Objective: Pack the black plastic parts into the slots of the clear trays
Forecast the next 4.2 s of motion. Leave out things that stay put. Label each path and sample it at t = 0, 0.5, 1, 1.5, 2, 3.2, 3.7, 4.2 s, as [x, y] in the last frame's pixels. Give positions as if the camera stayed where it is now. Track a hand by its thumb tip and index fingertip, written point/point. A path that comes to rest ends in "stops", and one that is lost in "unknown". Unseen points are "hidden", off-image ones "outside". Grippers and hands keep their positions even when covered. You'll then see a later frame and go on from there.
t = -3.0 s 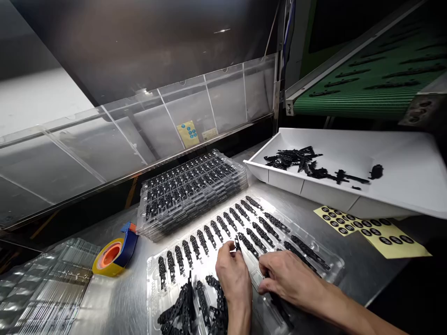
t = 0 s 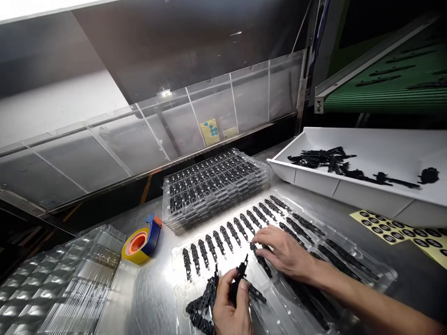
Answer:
black plastic part: [238, 277] [243, 292] [256, 309] [302, 304] [282, 319] [290, 304] stops
black plastic part: [255, 292] [255, 292] [255, 292] [255, 292] [251, 285] [249, 256] hidden hidden
left hand: [245, 278]/[237, 273] [249, 285]/[241, 281] [262, 305]/[258, 296] unknown
right hand: [260, 252]/[253, 247] [322, 313]/[308, 314] [321, 328]/[307, 334] [304, 300]/[291, 296] [281, 300]/[274, 301] [281, 240]/[264, 238] [292, 232]/[278, 226] [293, 243]/[284, 231]

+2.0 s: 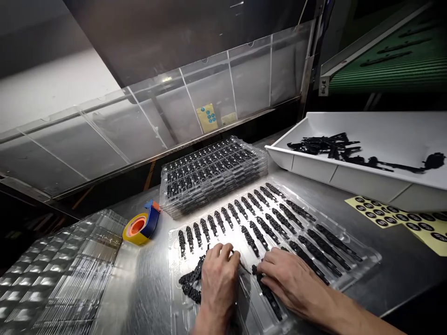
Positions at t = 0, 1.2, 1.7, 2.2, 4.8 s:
black plastic part: [267, 291] [275, 279] [275, 279] [275, 279] hidden
black plastic part: [239, 262] [240, 237] hidden hidden hidden
left hand: [232, 258]/[238, 255] [238, 244]/[241, 234] [242, 245]/[242, 232] [209, 264]/[209, 261] unknown
right hand: [267, 275]/[261, 277] [272, 224]/[256, 222] [283, 215]/[270, 210] [283, 225]/[276, 215] [241, 246]/[237, 249]

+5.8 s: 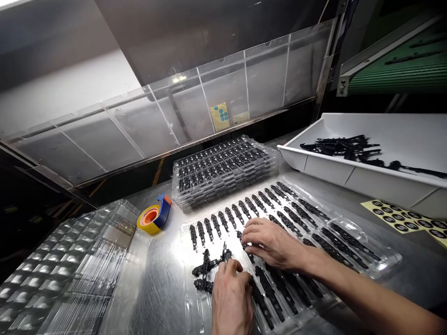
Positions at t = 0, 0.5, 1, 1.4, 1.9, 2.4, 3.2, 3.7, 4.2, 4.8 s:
black plastic part: [247, 248] [249, 243] [252, 239] [254, 236] [254, 236] [254, 236] [254, 236] [254, 236] hidden hidden
black plastic part: [231, 272] [231, 274] [238, 251] [237, 249] [237, 247] [234, 248] [239, 245] [239, 245] hidden hidden
black plastic part: [224, 253] [219, 266] [206, 250] [219, 255] [227, 257] [225, 255] [229, 252] [229, 252] [229, 252] [230, 259]
left hand: [241, 287]/[253, 283] [215, 276]/[220, 271] [201, 264]/[206, 261] [212, 241]/[220, 243] [217, 243]/[223, 243] [218, 228]/[224, 227] [225, 221]/[227, 226] [196, 253]/[200, 249] [198, 258]/[202, 254] [225, 255]/[229, 249]
right hand: [247, 250]/[243, 248] [230, 275]/[233, 276] [241, 250]/[238, 255] [252, 249]/[244, 249] [246, 259]/[243, 268] [242, 257]/[241, 265] [254, 262]/[248, 267] [251, 267]/[246, 273] [226, 224]/[226, 228] [221, 226]/[219, 227]

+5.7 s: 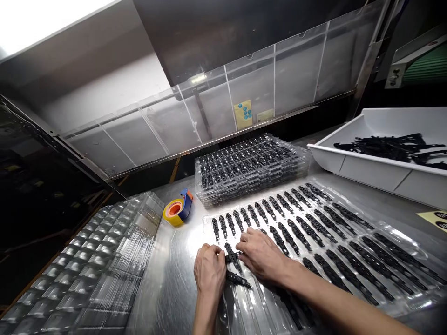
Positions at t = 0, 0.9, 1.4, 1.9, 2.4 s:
left hand: [221, 250]/[223, 255] [224, 255]/[223, 241] [225, 255]/[227, 246] stops
right hand: [241, 253]/[242, 255] [248, 254]/[247, 257] [242, 259]/[242, 259] [242, 259]/[238, 256] [245, 277]/[245, 278]

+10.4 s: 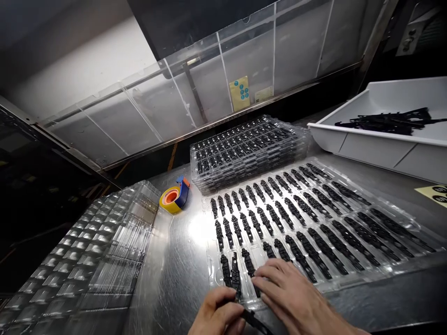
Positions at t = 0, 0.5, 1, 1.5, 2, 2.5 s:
black plastic part: hidden [276, 262] [258, 258] [265, 262] stops
black plastic part: [235, 275] [232, 271] [230, 267] [228, 263] [236, 274] [238, 265]
black plastic part: [226, 271] [226, 271] [226, 271] [240, 276] [251, 269] [251, 269]
right hand: [266, 296]/[252, 287] [285, 266]/[271, 256] [263, 279]/[266, 282] [267, 284]/[261, 277] [286, 298]/[276, 295] outside/[355, 325]

